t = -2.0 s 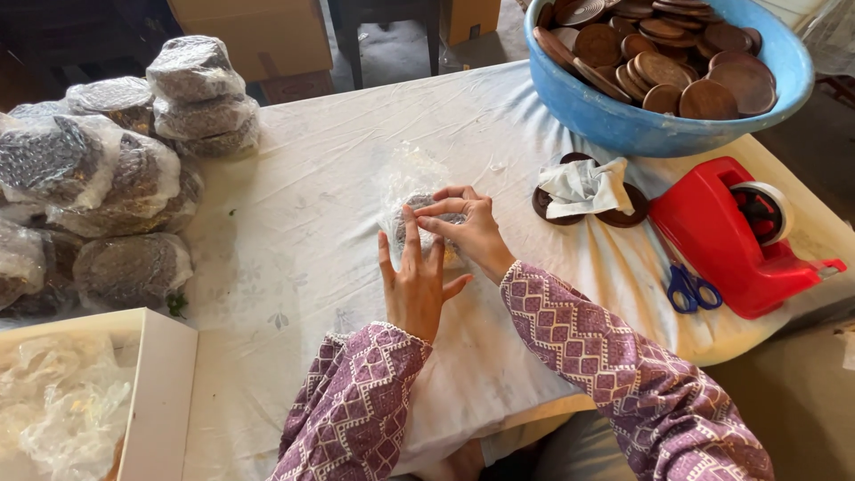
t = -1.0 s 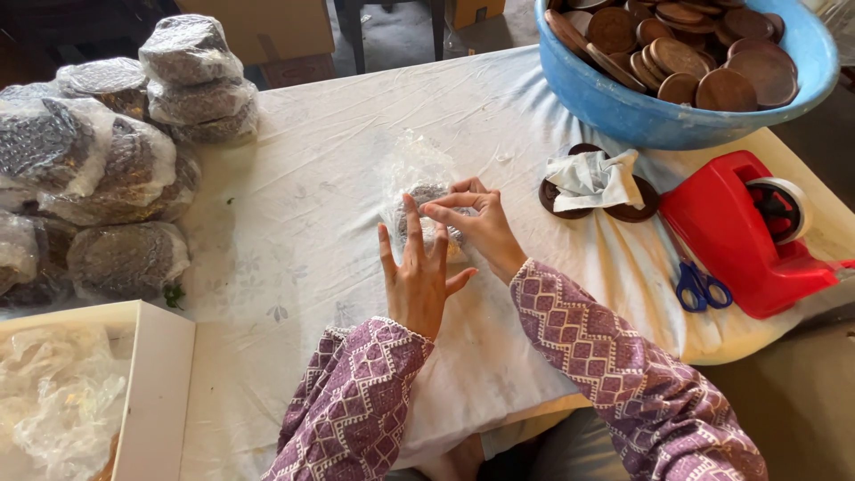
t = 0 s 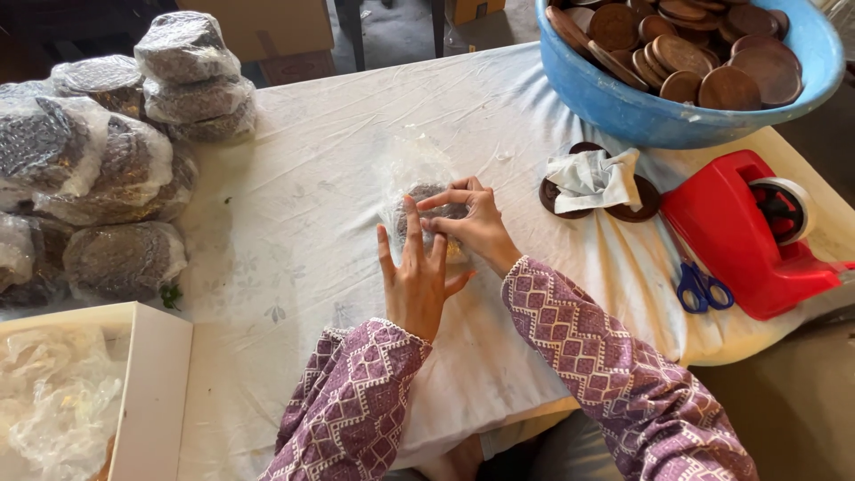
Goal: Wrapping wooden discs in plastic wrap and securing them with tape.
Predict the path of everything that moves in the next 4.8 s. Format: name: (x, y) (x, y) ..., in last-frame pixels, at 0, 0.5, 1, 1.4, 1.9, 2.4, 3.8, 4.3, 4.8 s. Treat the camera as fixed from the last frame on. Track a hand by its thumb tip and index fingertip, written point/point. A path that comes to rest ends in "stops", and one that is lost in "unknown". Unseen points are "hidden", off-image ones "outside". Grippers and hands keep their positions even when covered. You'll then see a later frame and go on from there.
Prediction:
plastic-wrapped stack of wooden discs: (427, 218) (431, 219) (433, 222) (432, 222) (431, 221) (430, 222) (440, 226) (443, 227) (429, 234)
left hand: (471, 268)/(430, 231) (472, 270)/(435, 219) (469, 273)/(434, 221) (471, 273)/(435, 221) (468, 272)/(434, 221) (466, 273)/(433, 221) (391, 221)/(356, 212) (416, 238)/(368, 215) (414, 243)/(372, 190)
right hand: (424, 227)/(424, 205) (454, 194)/(467, 151) (446, 226)/(433, 222) (460, 212)/(429, 202) (451, 216)/(424, 201) (456, 210)/(425, 197) (481, 189)/(491, 169) (473, 193)/(490, 172) (485, 182)/(501, 171)

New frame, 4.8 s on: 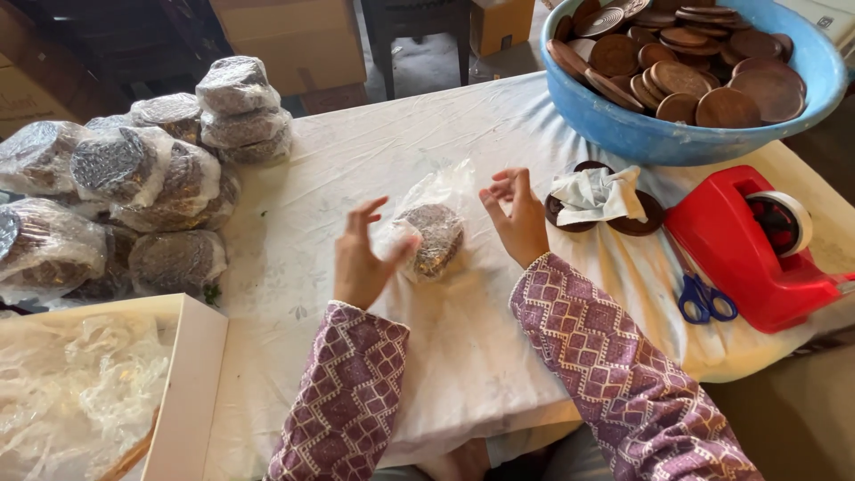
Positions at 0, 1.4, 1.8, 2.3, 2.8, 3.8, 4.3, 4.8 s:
plastic-wrapped stack of wooden discs: (430, 238) (427, 218) stops
left hand: (416, 246)/(380, 199) (400, 220)/(367, 198) (460, 289)/(449, 237) (446, 279)/(448, 254) (433, 252)/(425, 215) (468, 309)/(440, 232) (406, 235)/(388, 202) (450, 279)/(398, 216)
right hand: (483, 191)/(499, 181) (460, 218)/(461, 192) (466, 222)/(459, 212) (466, 225)/(457, 214) (469, 270)/(462, 244) (471, 251)/(463, 245) (447, 246)/(441, 240) (438, 252)/(434, 248)

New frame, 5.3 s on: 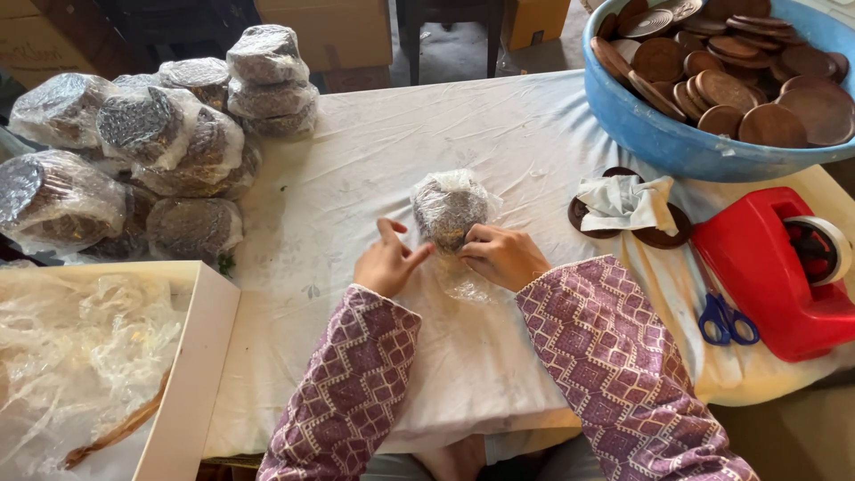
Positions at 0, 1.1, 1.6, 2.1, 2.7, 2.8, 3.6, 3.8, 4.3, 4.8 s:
left hand: (432, 248)/(397, 232) (464, 276)/(459, 268) (450, 273)/(442, 244) (454, 265)/(450, 235) (454, 263)/(454, 243) (449, 270)/(463, 251) (450, 257)/(453, 238) (442, 260)/(445, 234) (436, 255)/(438, 222) (430, 230)/(433, 219)
right hand: (465, 261)/(464, 253) (482, 264)/(467, 252) (482, 248)/(475, 242) (490, 251)/(473, 238) (476, 262)/(475, 249) (474, 263)/(472, 253) (478, 252)/(472, 238) (480, 249)/(471, 232) (477, 245)/(472, 229) (473, 247)/(464, 234)

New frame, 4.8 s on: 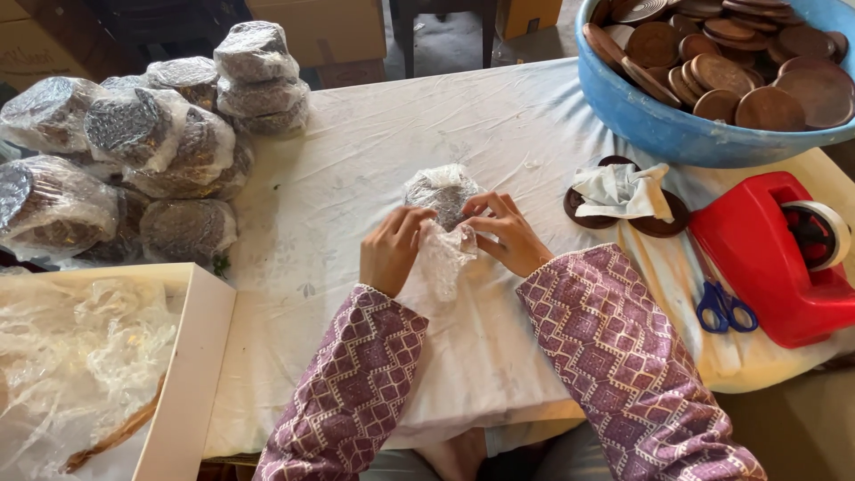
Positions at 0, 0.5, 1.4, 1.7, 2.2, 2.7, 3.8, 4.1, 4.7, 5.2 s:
left hand: (427, 225)/(430, 214) (448, 236)/(424, 202) (458, 243)/(435, 217) (441, 231)/(420, 232) (459, 248)/(440, 226) (456, 239)/(441, 229) (455, 230)/(439, 213) (462, 237)/(445, 199) (453, 227)/(467, 209) (461, 236)/(457, 208)
right hand: (470, 242)/(461, 228) (471, 239)/(466, 227) (465, 249)/(463, 233) (462, 235)/(469, 232) (466, 240)/(472, 236) (462, 232)/(479, 191) (463, 239)/(469, 227) stops

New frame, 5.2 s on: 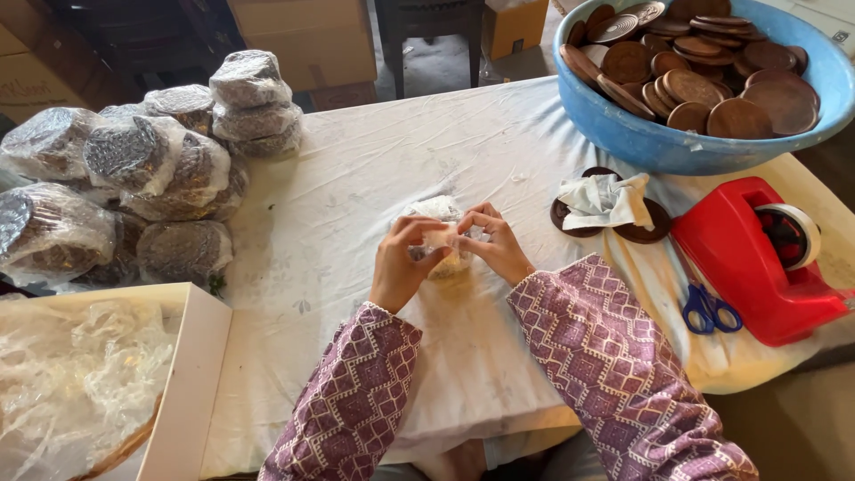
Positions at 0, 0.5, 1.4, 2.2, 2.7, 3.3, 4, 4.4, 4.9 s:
left hand: (448, 249)/(443, 222) (439, 242)/(427, 206) (436, 242)/(437, 226) (433, 241)/(426, 218) (454, 261)/(440, 229) (458, 266)/(444, 234) (455, 265)/(443, 233) (459, 265)/(444, 233) (472, 281)/(449, 232)
right hand: (455, 240)/(460, 235) (449, 242)/(454, 238) (451, 238)/(452, 229) (457, 235)/(448, 238) (477, 214)/(451, 232) (473, 221)/(470, 218) (474, 237)/(479, 228) (480, 232)/(472, 223) (540, 225)/(537, 216)

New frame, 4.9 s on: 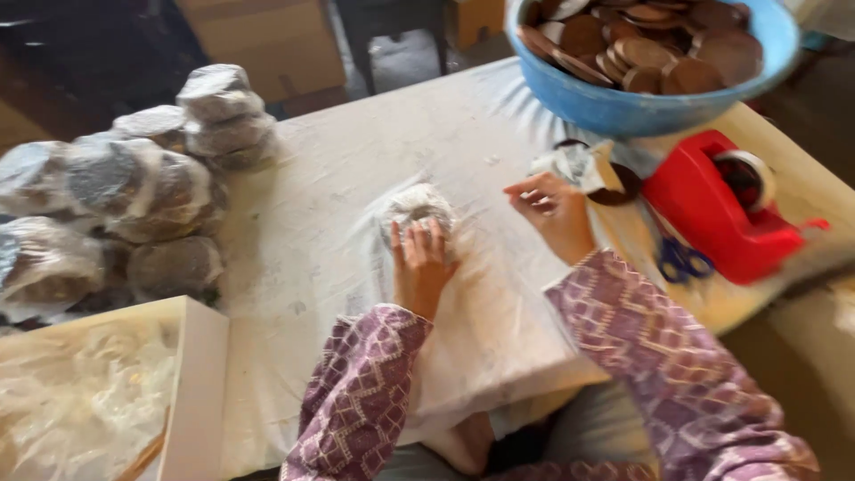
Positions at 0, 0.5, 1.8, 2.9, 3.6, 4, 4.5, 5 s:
plastic-wrapped stack of wooden discs: (418, 220) (415, 219) (414, 221) (411, 223) stops
left hand: (457, 261)/(430, 217) (459, 260)/(425, 220) (451, 255)/(426, 219) (443, 247)/(427, 217) (442, 250)/(422, 216) (440, 243)/(419, 216) (425, 253)/(421, 221) (425, 254)/(423, 223)
right hand: (513, 198)/(510, 190) outside (836, 238)/(829, 244) (848, 229)/(853, 238) (411, 223)/(412, 220) (420, 222)/(420, 217) (418, 224)/(426, 194) (414, 203)/(427, 197)

